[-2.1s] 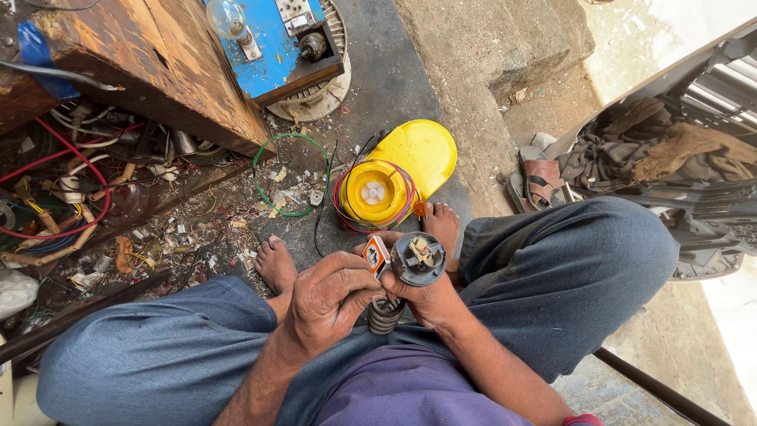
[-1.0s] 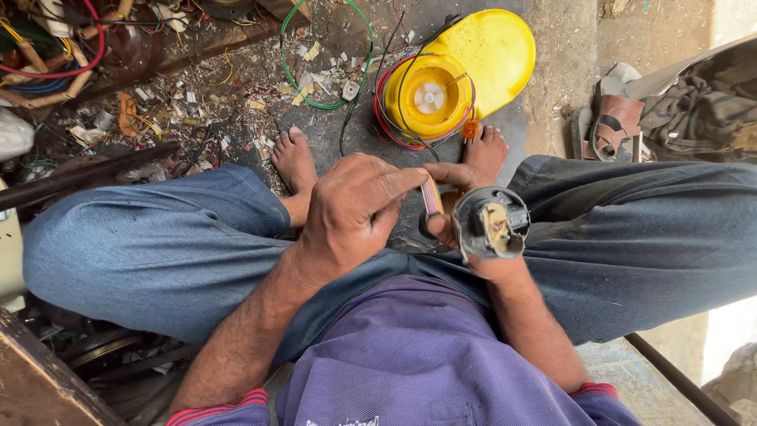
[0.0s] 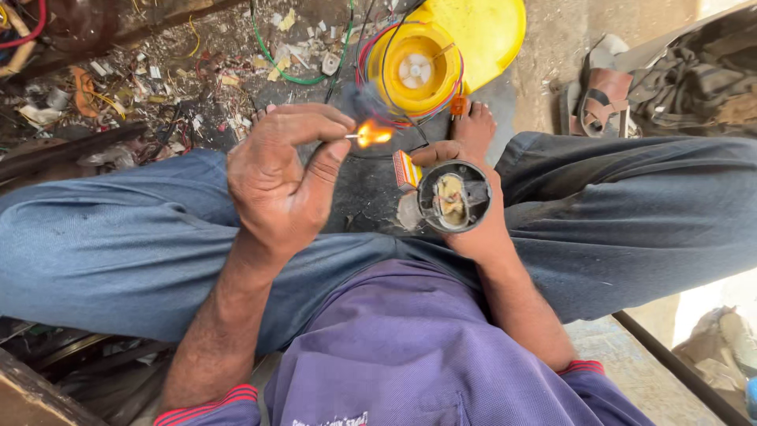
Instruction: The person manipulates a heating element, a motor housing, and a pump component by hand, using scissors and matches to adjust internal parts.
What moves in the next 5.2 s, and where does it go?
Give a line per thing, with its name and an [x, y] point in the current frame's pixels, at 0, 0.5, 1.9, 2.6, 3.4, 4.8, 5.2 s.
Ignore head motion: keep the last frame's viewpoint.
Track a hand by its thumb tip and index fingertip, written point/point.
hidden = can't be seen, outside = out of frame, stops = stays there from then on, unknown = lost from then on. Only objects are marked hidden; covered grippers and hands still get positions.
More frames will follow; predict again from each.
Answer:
coiled heating element with black round cap: [453, 198] [434, 211] [468, 177] [593, 215] [617, 168] stops
small orange and white matchbox: [406, 169] [384, 214] hidden [574, 189] [623, 138] stops
matchstick: [357, 136] [412, 169] [546, 178] [666, 213] [753, 238] [734, 235] [732, 232]
left hand: [341, 136]/[332, 130] [392, 152]/[401, 150] [552, 153]/[551, 159] outside/[738, 264] outside outside/[751, 223] outside/[750, 220]
right hand: [411, 198]/[421, 170] [398, 226]/[392, 210] [430, 175]/[454, 128] [587, 199]/[593, 184] [629, 148]/[641, 131] [620, 145]/[623, 145] [622, 144]/[624, 145]

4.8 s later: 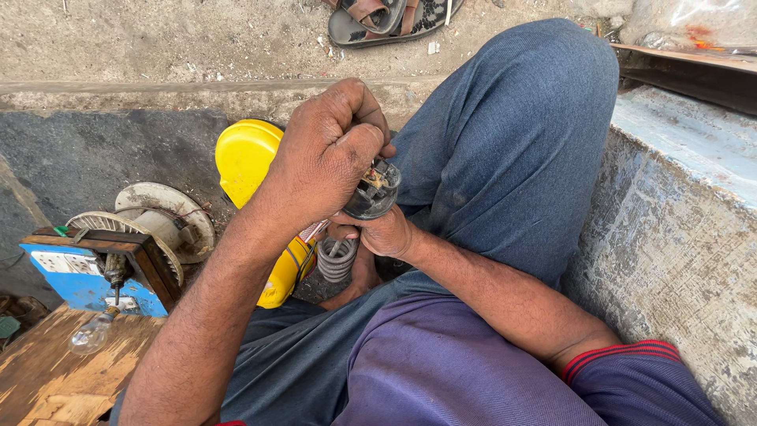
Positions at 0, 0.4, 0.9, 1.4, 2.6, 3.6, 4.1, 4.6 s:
coiled heating element with black round cap: [365, 199] [366, 198] [364, 199] [361, 201] [359, 201] [353, 204] [363, 229] [387, 268]
small orange and white matchbox: [313, 230] [313, 230] [312, 230] [310, 232] [307, 236] [301, 239] [324, 254] [346, 275]
matchstick: [374, 167] [372, 167] [371, 167] [370, 167] [364, 170] [356, 171] [261, 99] hidden
left hand: [371, 132]/[370, 140] [371, 131]/[370, 138] [370, 131]/[368, 137] [368, 133]/[365, 140] [361, 136]/[360, 141] [355, 139]/[355, 145] [231, 95]/[232, 84] [198, 127]/[174, 117]
right hand: [335, 213]/[337, 208] [332, 213]/[336, 209] [330, 213]/[332, 207] [329, 218]/[327, 207] [327, 220]/[324, 208] [320, 223]/[317, 210] [336, 247]/[325, 230] [351, 282]/[347, 272]

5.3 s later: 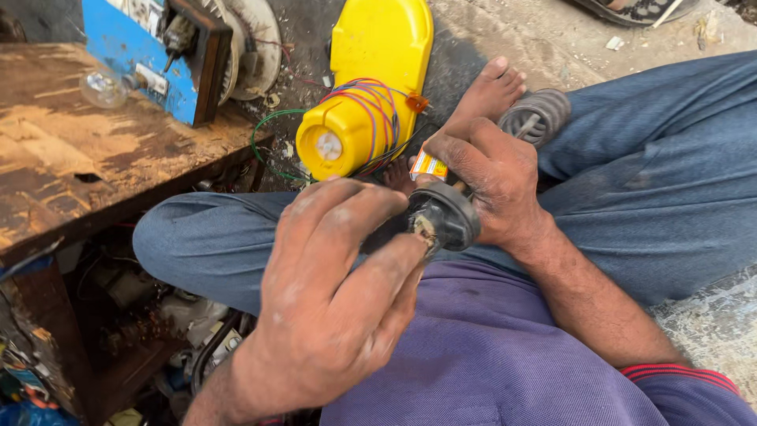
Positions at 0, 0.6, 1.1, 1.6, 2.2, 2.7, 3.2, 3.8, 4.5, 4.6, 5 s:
coiled heating element with black round cap: [455, 204] [441, 212] [427, 215] [382, 251] [383, 236] [400, 238] [390, 244] [390, 232] [397, 237] [389, 241] [332, 288]
small orange and white matchbox: [429, 167] [422, 170] [406, 189] [352, 201] hidden hidden hidden hidden hidden hidden hidden
left hand: [416, 264]/[420, 231] [384, 274]/[399, 224] [434, 272]/[397, 174] [416, 263]/[373, 215] [416, 250]/[370, 201] [427, 250]/[387, 203] [420, 250]/[381, 217] [423, 241]/[373, 203] [424, 251]/[378, 212] [418, 253]/[371, 217] [360, 297]/[318, 268]
right hand: [416, 182]/[431, 145] [407, 181]/[426, 145] [412, 219]/[415, 186] [430, 265]/[386, 205] [386, 241]/[365, 229] [417, 249]/[388, 235] [440, 120]/[459, 123] [397, 235]/[381, 219] [411, 222]/[403, 211] [415, 205]/[411, 196] [427, 191]/[431, 188]

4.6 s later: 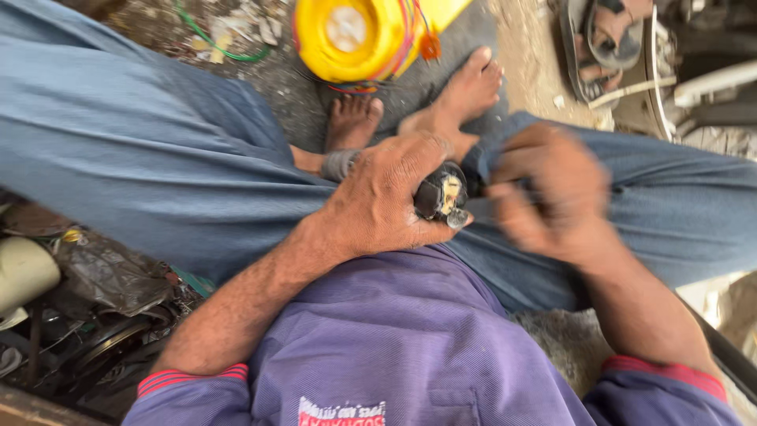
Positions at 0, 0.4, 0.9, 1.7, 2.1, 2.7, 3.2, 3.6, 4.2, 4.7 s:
coiled heating element with black round cap: [438, 193] [381, 212] [251, 173] [290, 144] [294, 147] [242, 152] [309, 157] [296, 175] [346, 184] [355, 182]
orange-handled scissors: hidden hidden hidden hidden hidden [148, 32] [364, 276] [437, 232] [431, 185] [436, 181]
left hand: [451, 221]/[448, 160] [424, 246]/[385, 181] [316, 246]/[243, 138] [328, 173]/[265, 110] [308, 149]/[276, 108] [285, 172]/[230, 124] [357, 176]/[306, 136] [363, 186]/[273, 126] [402, 206]/[343, 127] [398, 209]/[349, 128]
right hand: [494, 183]/[504, 174] [564, 199]/[567, 198] [483, 209]/[497, 189] outside unknown

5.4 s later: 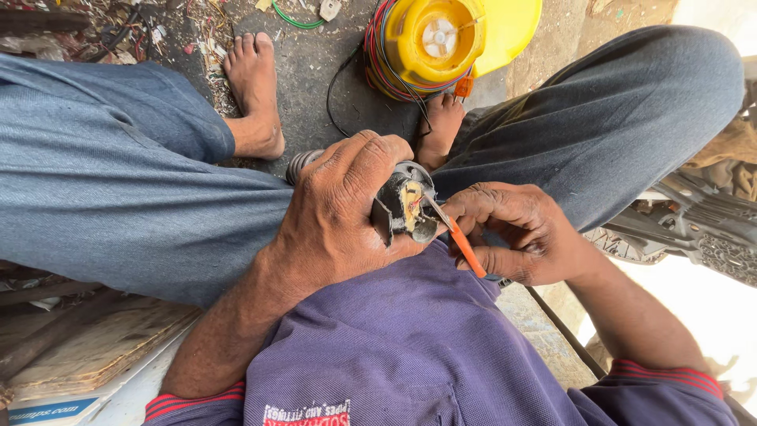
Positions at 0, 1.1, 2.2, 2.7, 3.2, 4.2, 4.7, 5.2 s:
coiled heating element with black round cap: [400, 201] [396, 204] [376, 192] [404, 207] [408, 210] stops
orange-handled scissors: [455, 231] [465, 218] [619, 150] [464, 267] [513, 294] stops
left hand: [433, 225]/[406, 154] [429, 229]/[403, 159] [414, 210]/[381, 148] [438, 234]/[418, 161] [429, 240]/[426, 163] [430, 241]/[431, 167] [404, 209]/[435, 162] [431, 231]/[432, 164]
right hand: [468, 266]/[445, 211] [492, 241]/[458, 196] [564, 205]/[600, 140] [484, 286]/[473, 270] [432, 230]/[440, 202] [435, 230]/[441, 208] [441, 227]/[449, 218] [437, 216]/[432, 225]

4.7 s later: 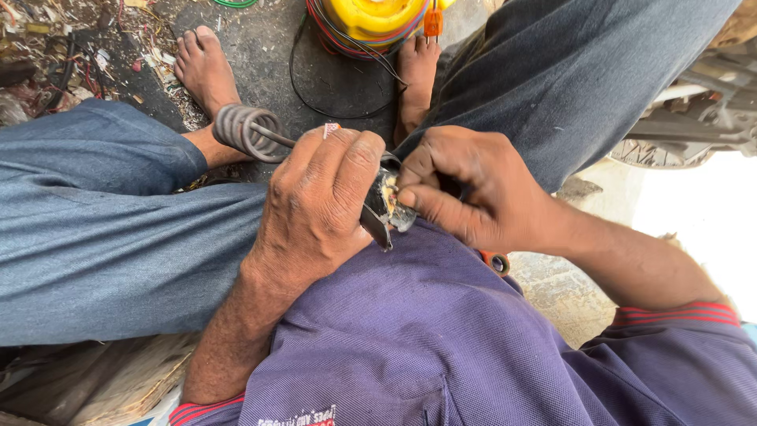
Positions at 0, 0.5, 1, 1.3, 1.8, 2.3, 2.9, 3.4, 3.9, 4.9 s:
coiled heating element with black round cap: [374, 194] [374, 190] [369, 199] [366, 199] [364, 202] [369, 195] [345, 187] [403, 99] [404, 109] [407, 137]
left hand: [368, 191]/[377, 136] [402, 205]/[376, 138] [417, 221]/[379, 151] [404, 223]/[374, 147] [403, 221]/[371, 155] [398, 217]/[376, 154] [396, 230]/[350, 164] [307, 187]/[205, 108] outside unknown
right hand: [405, 203]/[412, 190] [401, 191]/[401, 200] [401, 212]/[397, 185] [403, 209]/[389, 191] [400, 224]/[380, 192] [415, 224]/[370, 205] [412, 109]/[406, 58] [372, 90]/[366, 56] [303, 82]/[291, 61] [361, 140]/[352, 133]

